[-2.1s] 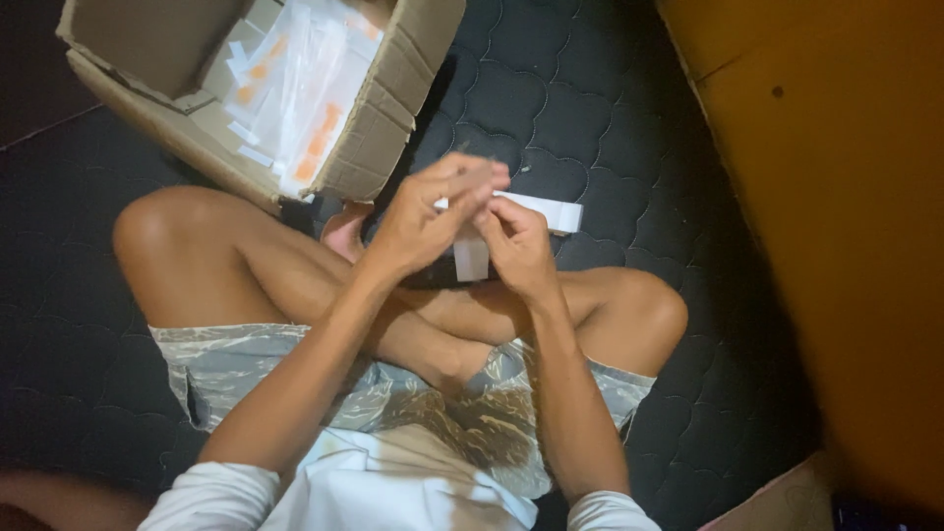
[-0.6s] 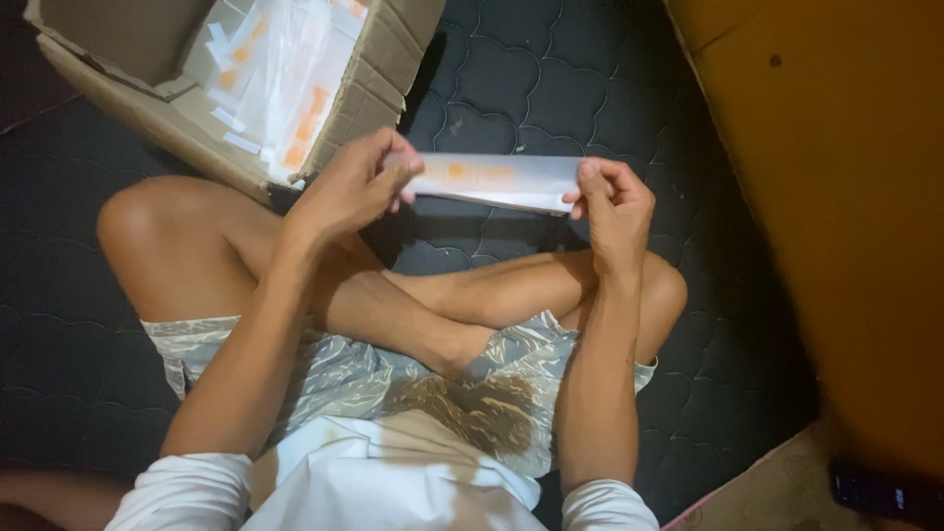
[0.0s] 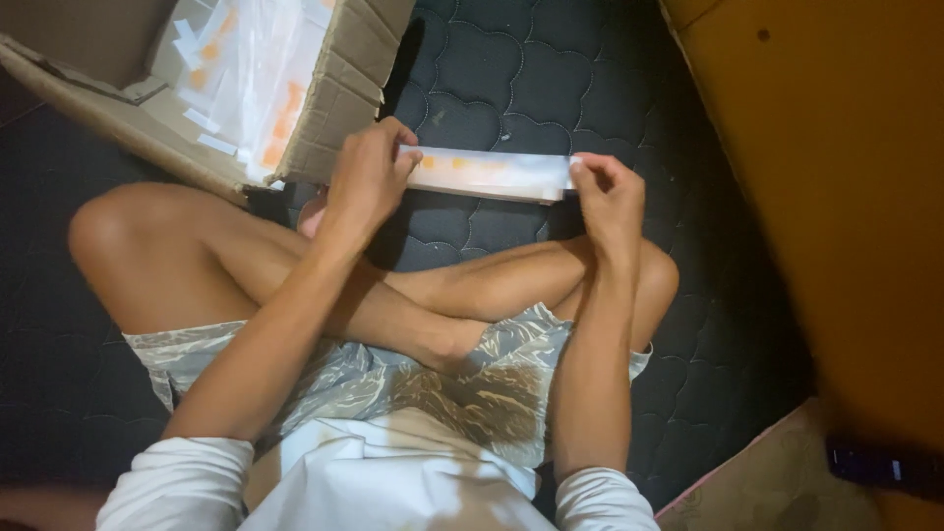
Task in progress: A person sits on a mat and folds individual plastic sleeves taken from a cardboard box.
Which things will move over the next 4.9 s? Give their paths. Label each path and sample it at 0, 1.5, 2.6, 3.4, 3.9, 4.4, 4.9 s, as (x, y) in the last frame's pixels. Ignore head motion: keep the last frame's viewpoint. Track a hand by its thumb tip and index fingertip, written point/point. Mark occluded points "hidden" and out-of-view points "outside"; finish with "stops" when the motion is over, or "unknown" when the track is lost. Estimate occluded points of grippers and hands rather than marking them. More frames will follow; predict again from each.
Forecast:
open cardboard box: (207, 77) (207, 77) (189, 3) (175, 4) stops
translucent plastic sleeve with orange print: hidden hidden (290, 49) (451, 157) (466, 221) (472, 212) (484, 176)
left hand: (414, 152)/(412, 143) (430, 195)/(437, 156) (314, 108)/(316, 108) (395, 200)/(388, 188) (426, 239)/(419, 179) (523, 191)/(523, 214) (389, 165)/(398, 165)
right hand: (576, 165)/(576, 156) (527, 208)/(524, 174) (334, 127)/(391, 58) (495, 155)/(486, 119) (535, 222)/(536, 210) (545, 183)/(541, 166) (583, 167)/(576, 168)

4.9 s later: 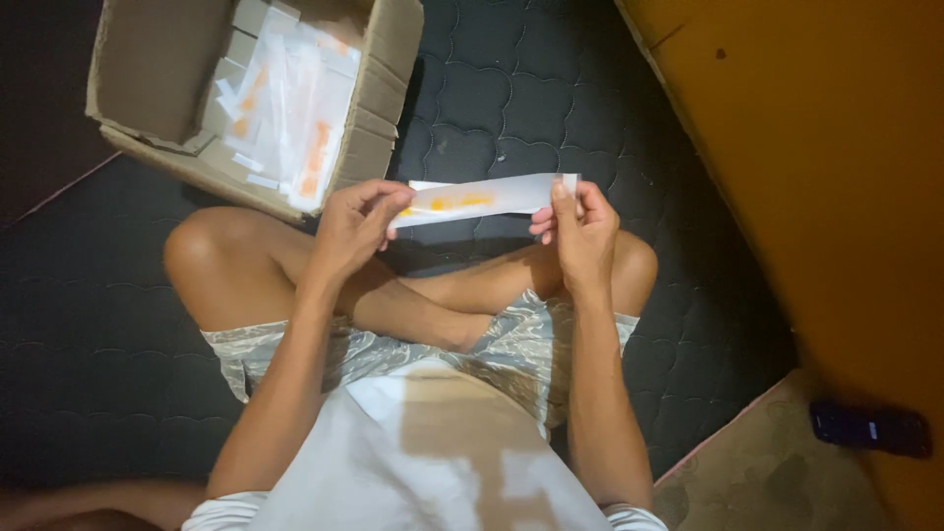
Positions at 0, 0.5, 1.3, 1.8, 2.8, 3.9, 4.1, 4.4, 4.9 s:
translucent plastic sleeve with orange print: (481, 198) (519, 206) (457, 188) (457, 191) (437, 203) (462, 216) (494, 210) (493, 204) (476, 212)
left hand: (406, 195)/(413, 193) (429, 192)/(439, 192) (459, 175)/(480, 164) (374, 138)/(403, 139) (400, 126)/(411, 135) (480, 222)/(473, 239) (448, 234)/(456, 232) (429, 224)/(439, 217) (446, 228)/(434, 154)
right hand: (559, 186)/(554, 186) (464, 189)/(447, 176) (511, 208)/(519, 184) (549, 203)/(550, 182) (464, 258)/(449, 265) (526, 162)/(516, 160) (594, 167)/(582, 164) (596, 174)/(583, 173) (537, 203)/(572, 155)

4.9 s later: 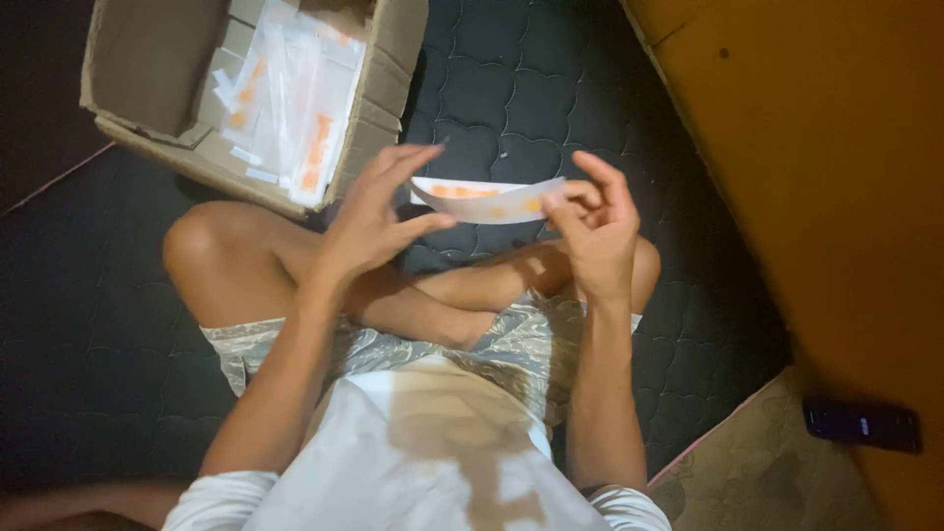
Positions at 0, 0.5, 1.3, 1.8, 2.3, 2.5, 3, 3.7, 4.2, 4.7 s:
translucent plastic sleeve with orange print: (484, 209) (492, 197) (461, 195) (465, 182) (500, 203) (500, 185) (487, 186) (489, 194) (505, 194) (488, 194)
left hand: (454, 226)/(443, 150) (498, 218)/(506, 215) (470, 197)/(478, 174) (471, 207)/(466, 201) (445, 231)/(450, 221) (419, 184)/(422, 183) (406, 164)/(403, 165) (407, 177)/(403, 174) (429, 176)/(430, 166) (425, 170)/(423, 174)
right hand: (546, 201)/(581, 153) (494, 210)/(502, 186) (466, 218)/(462, 191) (469, 214)/(463, 198) (576, 156)/(571, 145) (579, 172)/(574, 172) (584, 190)/(574, 186) (591, 196)/(589, 185) (597, 201)/(596, 193) (558, 193)/(556, 190)

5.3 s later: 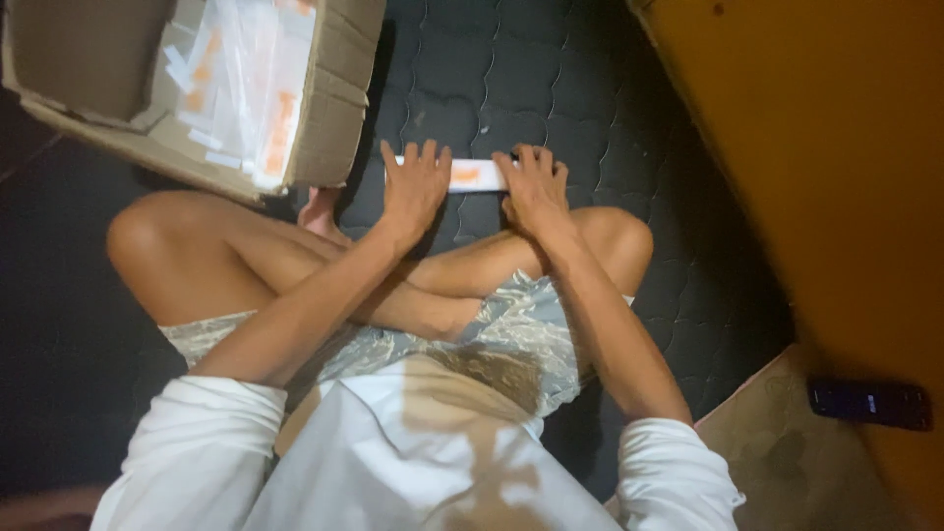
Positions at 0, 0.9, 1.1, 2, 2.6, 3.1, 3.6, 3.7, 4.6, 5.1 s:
open cardboard box: (195, 81) (195, 81) (195, 81) (133, 51) (151, 51) (151, 51) (151, 51) (151, 51) (151, 51) (172, 46)
translucent plastic sleeve with orange print: hidden hidden hidden (292, 37) (397, 99) (455, 182) (444, 174) (441, 190) (440, 171) (350, 181)
left hand: (434, 166)/(444, 154) (431, 153)/(434, 117) (279, 29)/(301, 16) (263, 94)/(271, 81) (359, 171)/(384, 164) (388, 194)/(412, 195) (382, 206)/(406, 171) (400, 196)/(405, 145) (456, 162)/(464, 144) (310, 138)/(292, 155)
right hand: (510, 203)/(496, 160) (489, 187)/(496, 126) (426, 145)/(444, 92) (309, 130)/(355, 54) (478, 137)/(466, 97) (514, 145)/(488, 133) (499, 149)/(492, 134) (471, 161)/(470, 139) (490, 153)/(483, 147) (404, 143)/(386, 123)

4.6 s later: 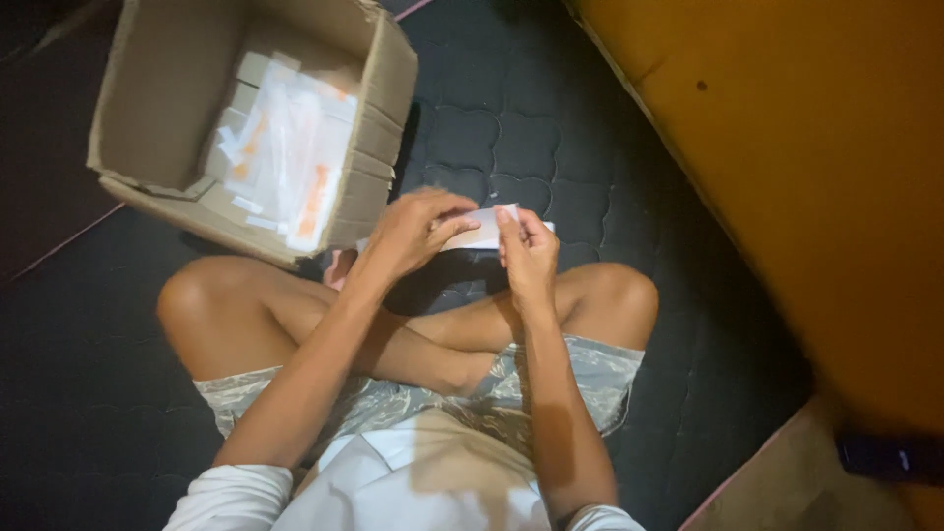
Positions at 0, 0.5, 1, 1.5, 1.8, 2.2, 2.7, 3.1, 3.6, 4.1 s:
open cardboard box: (254, 125) (238, 136) (224, 157) (245, 155) (242, 141) stops
translucent plastic sleeve with orange print: (457, 230) (378, 241) (388, 246) (425, 254) (434, 256) (453, 254) (455, 248) (489, 228) (510, 230) (470, 240)
left hand: (472, 223)/(478, 207) (343, 204)/(326, 219) (377, 229)/(362, 243) (389, 234)/(371, 231) (407, 220)/(357, 174) (475, 230)/(482, 235) (474, 228)/(482, 229) (427, 231)/(433, 226) (439, 218)/(450, 224) (404, 229)/(413, 222)
right hand: (501, 213)/(495, 209) (426, 208)/(410, 190) (389, 213)/(380, 225) (450, 218)/(439, 223) (456, 224)/(453, 229) (487, 218)/(482, 210) (493, 214)/(485, 204) (577, 212)/(568, 200) (463, 239)/(467, 204) (537, 226)/(532, 212)

